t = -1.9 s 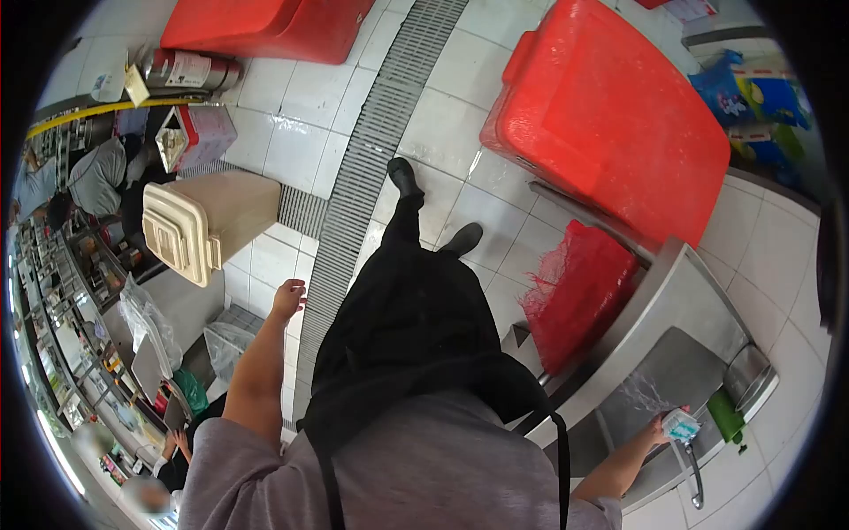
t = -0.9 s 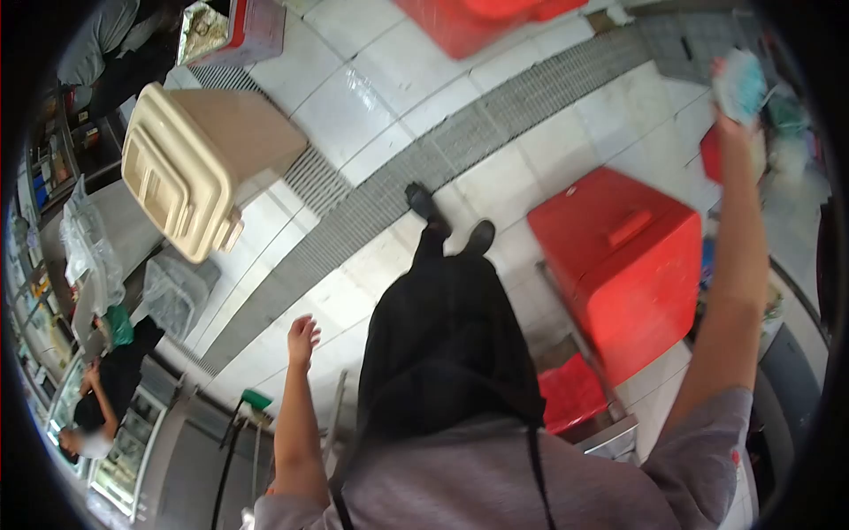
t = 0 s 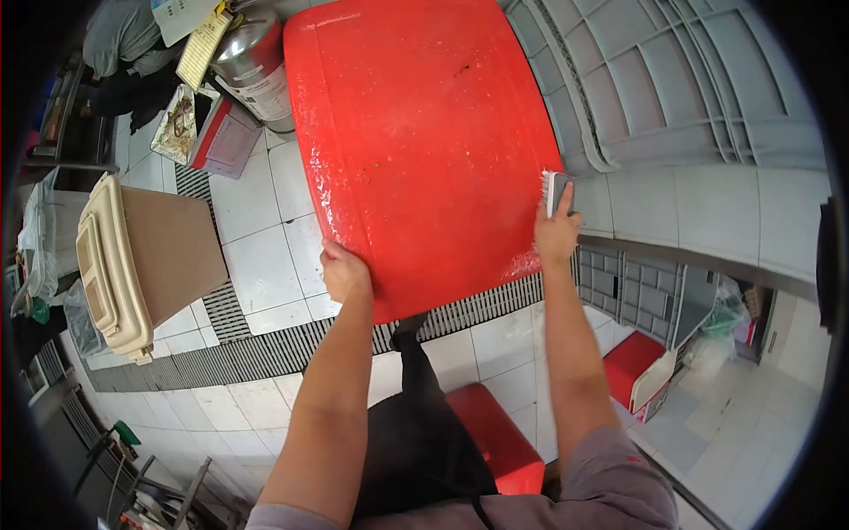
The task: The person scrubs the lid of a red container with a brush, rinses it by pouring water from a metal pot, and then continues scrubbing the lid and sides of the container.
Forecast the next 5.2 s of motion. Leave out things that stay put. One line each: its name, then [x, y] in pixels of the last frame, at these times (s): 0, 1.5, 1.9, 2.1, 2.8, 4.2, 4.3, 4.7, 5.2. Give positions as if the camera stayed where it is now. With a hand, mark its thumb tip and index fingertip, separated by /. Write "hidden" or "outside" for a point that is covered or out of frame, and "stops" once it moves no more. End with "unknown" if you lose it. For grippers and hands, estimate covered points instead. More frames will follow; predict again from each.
grey scrub brush with white and teal bristles: [557, 197] [518, 77] [464, 62] [441, 57] [459, 98] [370, 15] [470, 2] [355, 5] [305, 63]
left hand: [327, 239]/[330, 249] [304, 154]/[304, 171] [304, 155]/[304, 171] [304, 156]/[303, 171] [304, 154]/[300, 163] [304, 152]/[299, 158] stops
right hand: [528, 210]/[557, 183] [492, 91]/[510, 70] [445, 71]/[457, 46] [439, 71]/[455, 42] [481, 112]/[458, 72] [371, 24]/[377, 3] [450, 2]/outside [360, 14]/outside [316, 74]/[300, 52]

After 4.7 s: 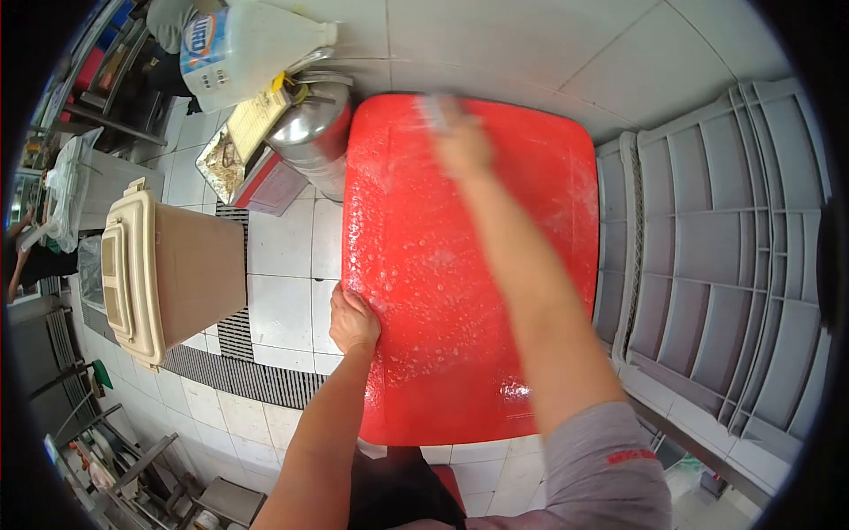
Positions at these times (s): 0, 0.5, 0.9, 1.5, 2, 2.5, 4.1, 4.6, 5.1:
grey scrub brush with white and teal bristles: [442, 119] [368, 190] [384, 139] [367, 270] [539, 134] [464, 108] [467, 275] [474, 313] [392, 377]
right hand: [444, 135]/[454, 106] [377, 210]/[365, 173] [392, 164]/[384, 129] [380, 265]/[354, 240] [527, 140]/[550, 114] [463, 120]/[472, 81] [462, 291]/[471, 260] [469, 330]/[495, 298] [401, 394]/[416, 364]

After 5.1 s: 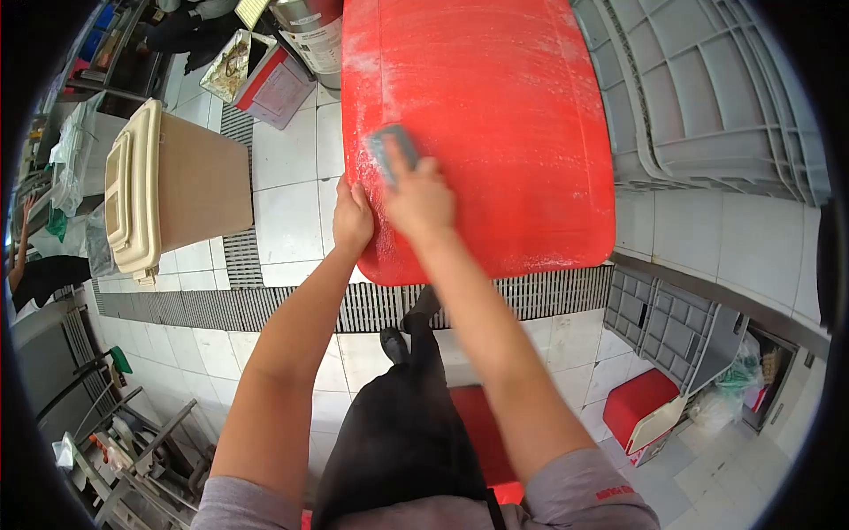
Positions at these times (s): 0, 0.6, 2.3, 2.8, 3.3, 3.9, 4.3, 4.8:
grey scrub brush with white and teal bristles: [395, 159] [436, 216] hidden [599, 230] [556, 214] [487, 193] [615, 238] [597, 207]
left hand: [359, 182]/[346, 174] [360, 210]/[361, 194] [368, 186]/[351, 205] [365, 182]/[348, 199] unknown
right hand: [409, 183]/[422, 139] [435, 240]/[449, 199] [543, 231]/[569, 203] [582, 236]/[607, 220] unknown

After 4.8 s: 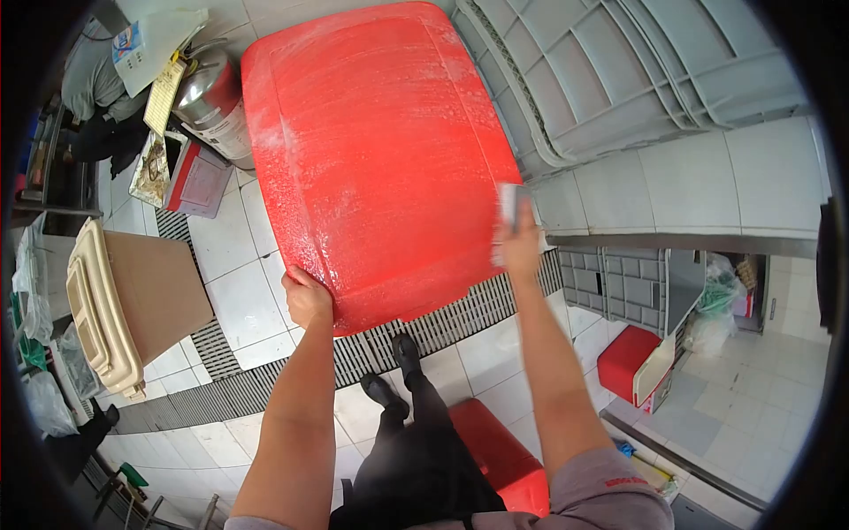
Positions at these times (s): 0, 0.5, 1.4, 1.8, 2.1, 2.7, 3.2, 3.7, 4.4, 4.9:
grey scrub brush with white and teal bristles: [509, 217] [335, 220] [438, 26] [287, 171] [391, 17] [266, 39] [248, 71] [262, 272] [286, 211] [327, 246]
left hand: [293, 264]/[291, 274] [296, 267]/[288, 276] [290, 268]/[287, 275] [290, 268]/[288, 277] [290, 268]/[287, 275] [290, 269]/[287, 278] [290, 267]/[286, 275] [290, 269]/[290, 278] [293, 282]/[298, 290] [305, 306]/[302, 306]
right hand: [494, 222]/[521, 201] [349, 246]/[337, 212] [429, 29]/[444, 12] [299, 179]/[295, 161] [372, 22]/[382, 3] [261, 55]/[257, 37] [257, 73]/[241, 61] [275, 258]/[254, 250] [298, 223]/[279, 195] [325, 260]/[326, 223]

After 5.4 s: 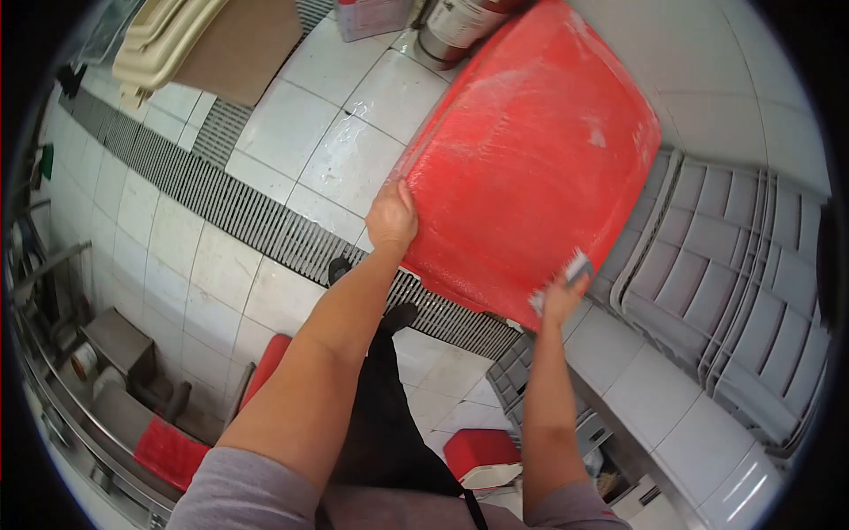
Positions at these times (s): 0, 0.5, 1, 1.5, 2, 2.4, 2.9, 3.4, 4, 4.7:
grey scrub brush with white and teal bristles: [568, 278] [564, 298] [487, 136] [465, 97] [513, 85] [512, 111] [492, 48] [598, 47] [601, 41] [648, 163]
left hand: [404, 180]/[400, 181] [406, 182]/[400, 180] [398, 181]/[396, 189] [391, 183]/[394, 199] [397, 182]/[395, 190] [450, 141]/[427, 135] [477, 109]/[447, 100] [479, 102]/[453, 93] [480, 100]/[453, 90] [481, 96]/[454, 86]
right hand: [558, 267]/[578, 267] [545, 290]/[568, 287] [459, 153]/[483, 129] [444, 116]/[465, 91] [502, 98]/[519, 74] [526, 127]/[535, 100] [502, 62]/[514, 45] [595, 48]/[611, 46] [596, 45]/[613, 40] [646, 151]/[653, 157]

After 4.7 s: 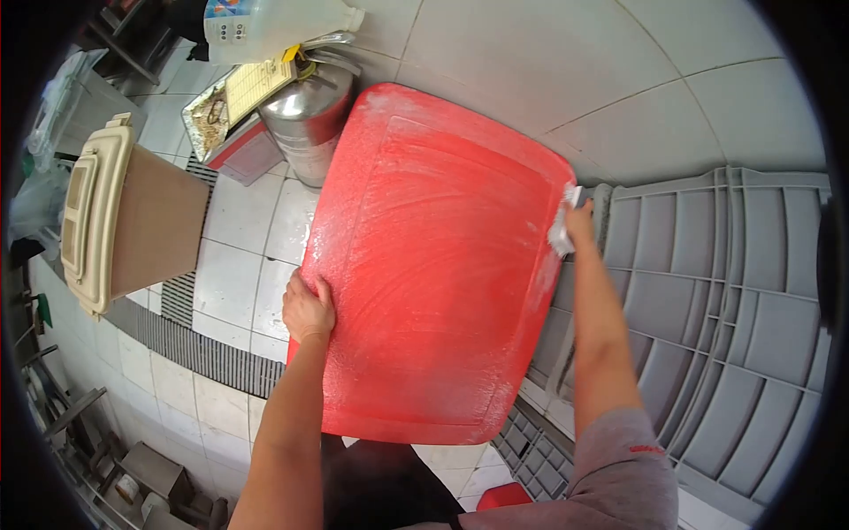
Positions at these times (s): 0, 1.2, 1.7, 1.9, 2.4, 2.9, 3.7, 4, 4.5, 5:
grey scrub brush with white and teal bristles: [569, 216] [515, 172] [396, 201] [557, 262] [564, 202] [561, 229] [374, 367] [477, 419] [438, 470] outside
left hand: [316, 276]/[293, 271] [317, 273]/[298, 268] [313, 272]/[299, 265] [314, 272]/[299, 266] [314, 270]/[300, 265] [313, 268]/[301, 264] [314, 332]/[300, 307] [310, 364]/[293, 340] [310, 348]/[301, 326] [351, 374]/[336, 353]
right hand: [560, 205]/[575, 204] [511, 163]/[531, 146] [396, 219]/[414, 186] [544, 260]/[570, 244] [555, 208]/[581, 193] [553, 235]/[579, 218] [363, 383]/[389, 363] [457, 419]/[484, 414] [412, 473]/[438, 471] outside

